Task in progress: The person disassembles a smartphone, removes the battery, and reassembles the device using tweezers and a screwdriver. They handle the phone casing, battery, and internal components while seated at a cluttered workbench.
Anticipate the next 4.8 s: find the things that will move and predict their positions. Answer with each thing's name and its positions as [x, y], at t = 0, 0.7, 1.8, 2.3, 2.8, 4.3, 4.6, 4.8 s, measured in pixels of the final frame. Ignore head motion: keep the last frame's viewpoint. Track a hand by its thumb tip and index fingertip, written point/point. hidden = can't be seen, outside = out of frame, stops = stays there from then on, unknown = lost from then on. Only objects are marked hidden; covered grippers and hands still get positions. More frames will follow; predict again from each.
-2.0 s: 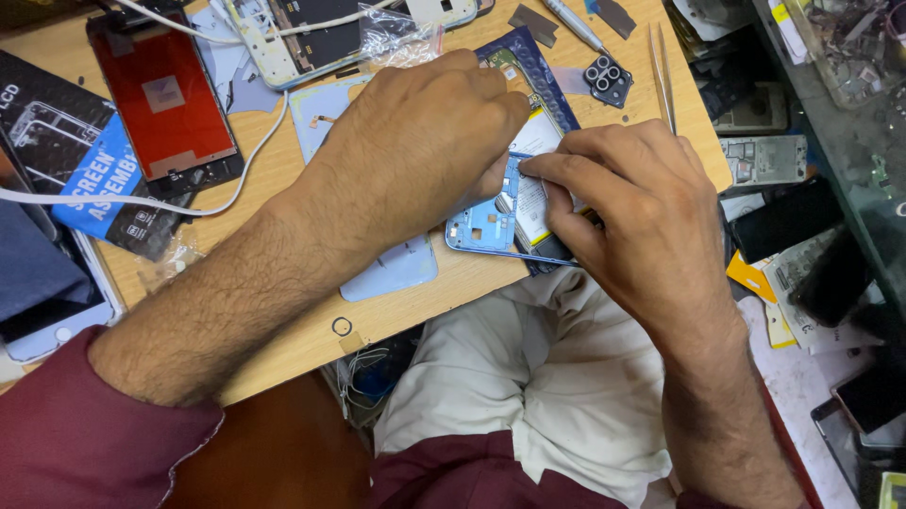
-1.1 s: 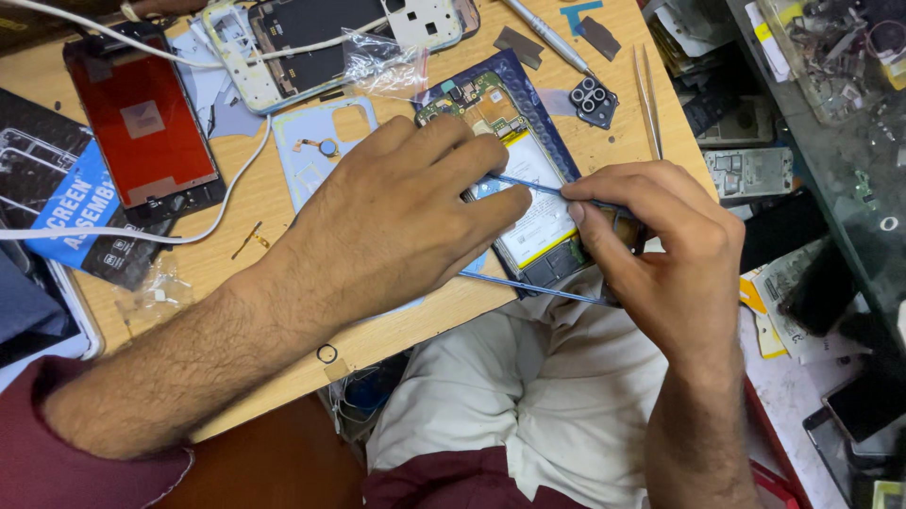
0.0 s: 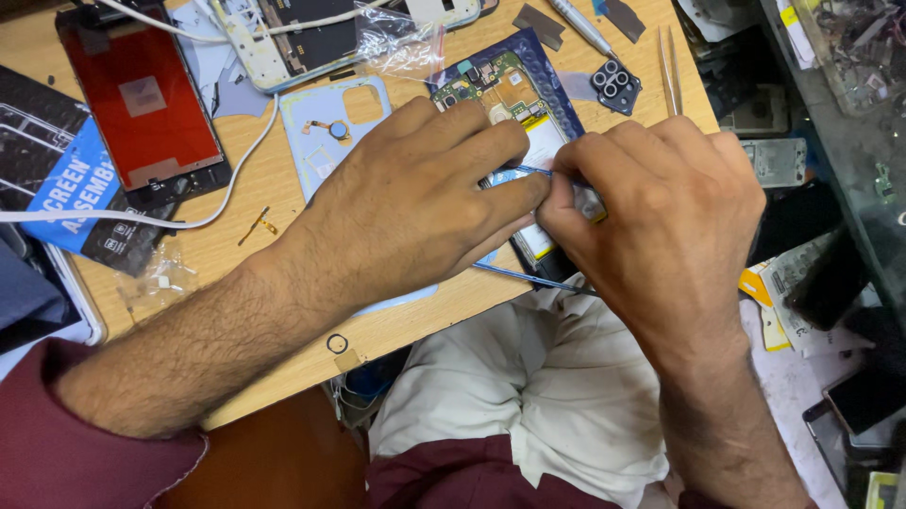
light blue phone mid-frame: [538, 233] [543, 235] [557, 226] [553, 229] stops
metal tweezers: [670, 76] [670, 76] [810, 164] [682, 216] [659, 204] [649, 206] stops
right hand: [561, 176]/[572, 175] [573, 211]/[562, 183] [830, 181]/[801, 152] [612, 194]/[659, 185] [599, 197]/[631, 179] [593, 200]/[614, 182] stops

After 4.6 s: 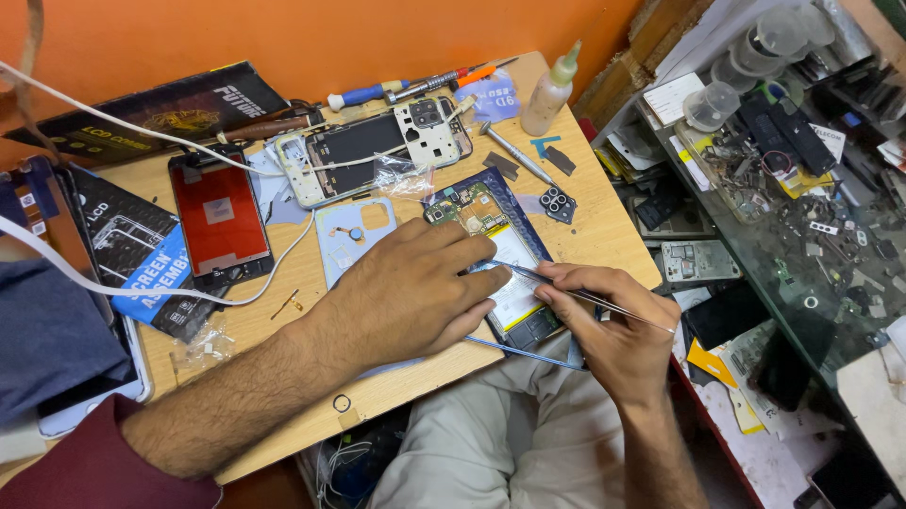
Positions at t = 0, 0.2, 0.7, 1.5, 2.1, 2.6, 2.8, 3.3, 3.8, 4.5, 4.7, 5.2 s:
metal tweezers: [590, 297] [591, 297] [592, 295] [590, 295] [588, 296] [589, 298] [588, 301] [596, 296] [604, 298] [588, 277] [565, 267] [561, 271]
left hand: [482, 314]/[496, 278] [481, 314]/[494, 279] [480, 315]/[494, 278] [480, 314]/[494, 276] [480, 315]/[494, 278] [483, 313]/[496, 276] [480, 314]/[494, 276] [482, 315]/[495, 280] [457, 267]/[476, 231] [463, 248]/[464, 230] stops
right hand: [548, 291]/[562, 279] [547, 289]/[561, 277] [552, 287]/[558, 276] [551, 286]/[558, 275] [548, 290]/[560, 276] [549, 288]/[557, 276] [546, 288]/[554, 276] [554, 287]/[564, 269] [555, 288]/[567, 271] [538, 272]/[550, 252] [517, 268]/[527, 247] [514, 268]/[524, 250]

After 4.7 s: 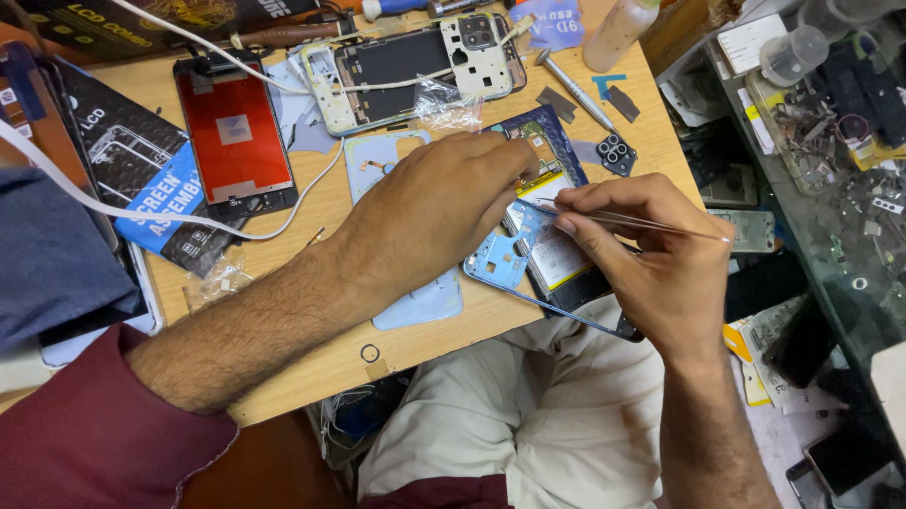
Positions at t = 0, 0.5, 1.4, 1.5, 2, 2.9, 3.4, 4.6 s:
light blue phone mid-frame: [558, 266] [554, 267] [567, 267] [568, 268] [603, 270] [546, 222] [533, 208] [541, 211]
metal tweezers: [630, 222] [625, 226] [781, 182] [712, 185] [645, 169] stops
left hand: [516, 190]/[518, 169] [514, 191]/[515, 177] [505, 198]/[522, 174] [508, 200]/[524, 171] [530, 179]/[551, 151] [462, 141]/[475, 115] [444, 155]/[444, 135] [465, 170]/[481, 132]
right hand: [570, 220]/[585, 197] [565, 220]/[581, 200] [686, 164]/[718, 145] [683, 165]/[714, 124] [741, 163]/[711, 159] [540, 280]/[567, 225] [521, 271]/[545, 217] [522, 270]/[553, 213]

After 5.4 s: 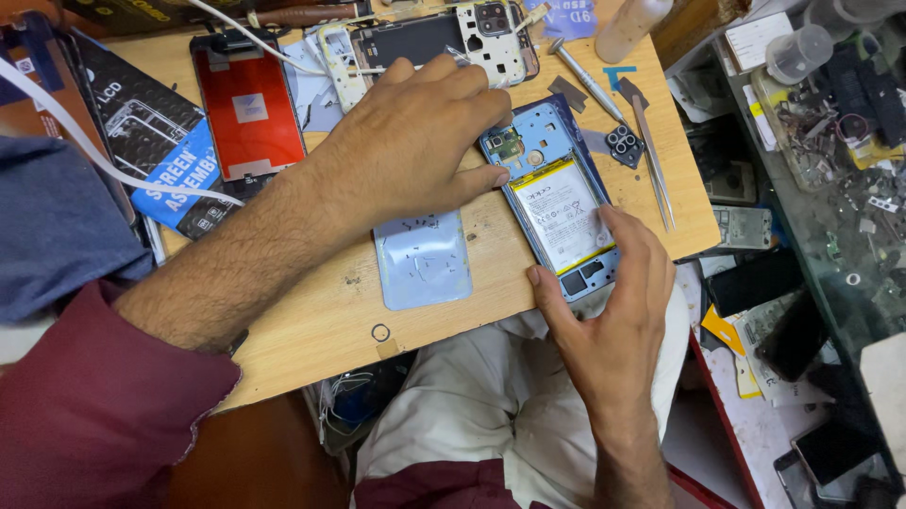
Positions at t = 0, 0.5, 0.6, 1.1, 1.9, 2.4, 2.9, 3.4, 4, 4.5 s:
light blue phone mid-frame: [552, 201] [554, 201] [554, 201] [557, 198] [653, 174] [724, 237] [718, 312] [733, 313] [762, 275] [716, 242]
opened smartphone body with battery: [552, 202] [554, 202] [554, 203] [557, 198] [654, 178] [724, 242] [719, 296] [730, 297] [768, 271] [719, 243]
left hand: [503, 187]/[494, 122] [502, 197]/[500, 116] [506, 200]/[505, 109] [505, 207]/[514, 119] [619, 200]/[631, 96] [634, 268]/[653, 237] [633, 314]/[674, 284] [647, 319]/[699, 293] [667, 299]/[692, 257] [647, 216]/[642, 221]
right hand: [533, 272]/[615, 208] [536, 272]/[617, 211] [536, 274]/[618, 213] [537, 275]/[624, 204] [593, 278]/[676, 192] [766, 239]/[772, 209] [679, 340]/[730, 290] [724, 342]/[736, 306] [880, 290]/[828, 275] outside/[875, 178]

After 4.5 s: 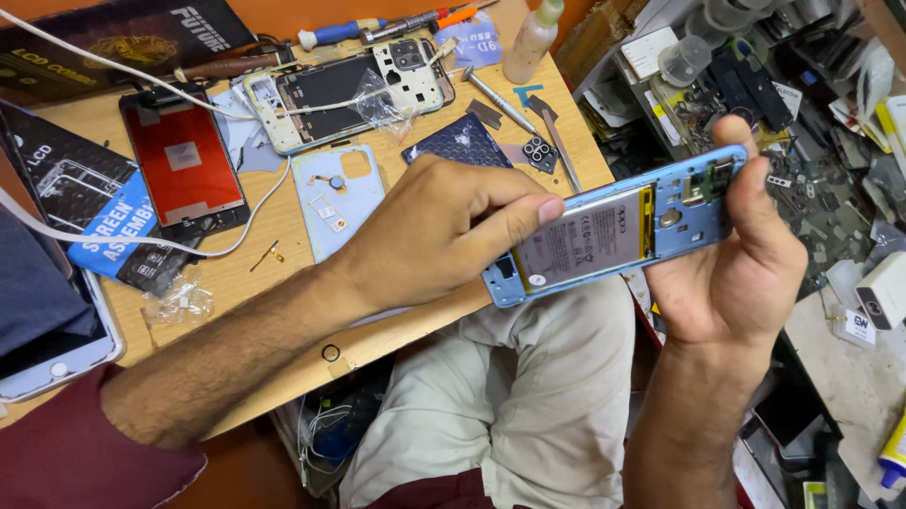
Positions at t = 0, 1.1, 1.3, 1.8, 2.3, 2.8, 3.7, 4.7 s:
light blue phone mid-frame: [616, 226] [618, 247] [616, 261] [626, 271] [609, 263] [624, 251] [658, 264] [644, 260]
opened smartphone body with battery: [616, 226] [615, 233] [613, 247] [625, 258] [609, 255] [614, 242] [656, 253] [646, 250]
left hand: [546, 210]/[550, 216] [602, 311]/[626, 240] [551, 281]/[574, 256] [571, 286]/[597, 264] [569, 285]/[584, 270] [547, 274]/[574, 249] [582, 315]/[607, 257] [577, 286]/[593, 232]
right hand: [763, 174]/[732, 158] [642, 266]/[675, 253] [628, 276]/[659, 267] [606, 266]/[640, 273] [618, 268]/[639, 263] [584, 266]/[606, 261] [699, 283]/[711, 284] [692, 267]/[710, 273]

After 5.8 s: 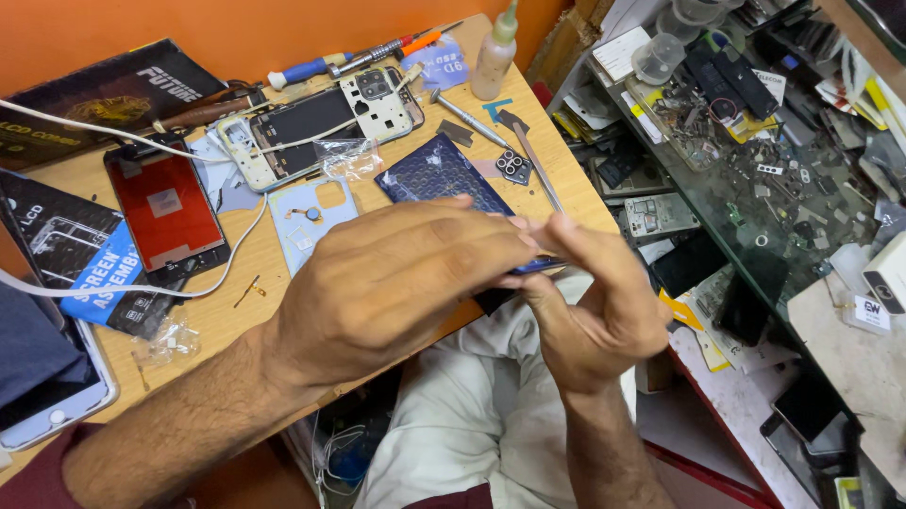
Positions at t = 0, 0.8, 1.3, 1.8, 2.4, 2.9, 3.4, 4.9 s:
light blue phone mid-frame: [535, 264] [534, 261] [580, 273] [570, 295] [563, 312] [573, 291] [589, 293] [592, 327]
opened smartphone body with battery: [535, 259] [528, 252] [577, 259] [570, 284] [564, 302] [572, 280] [589, 283] [597, 327]
left hand: [495, 286]/[519, 235] [498, 308]/[522, 271] [508, 283]/[524, 231] [515, 303]/[543, 254] [514, 317]/[547, 274] [503, 300]/[518, 272] [518, 332]/[518, 291] [485, 370]/[498, 398]
right hand: [523, 262]/[566, 237] [526, 266]/[540, 269] [579, 266]/[620, 237] [550, 314]/[620, 303] [560, 337]/[614, 321] [609, 318]/[651, 286] [608, 314]/[631, 306] [650, 323]/[630, 379]

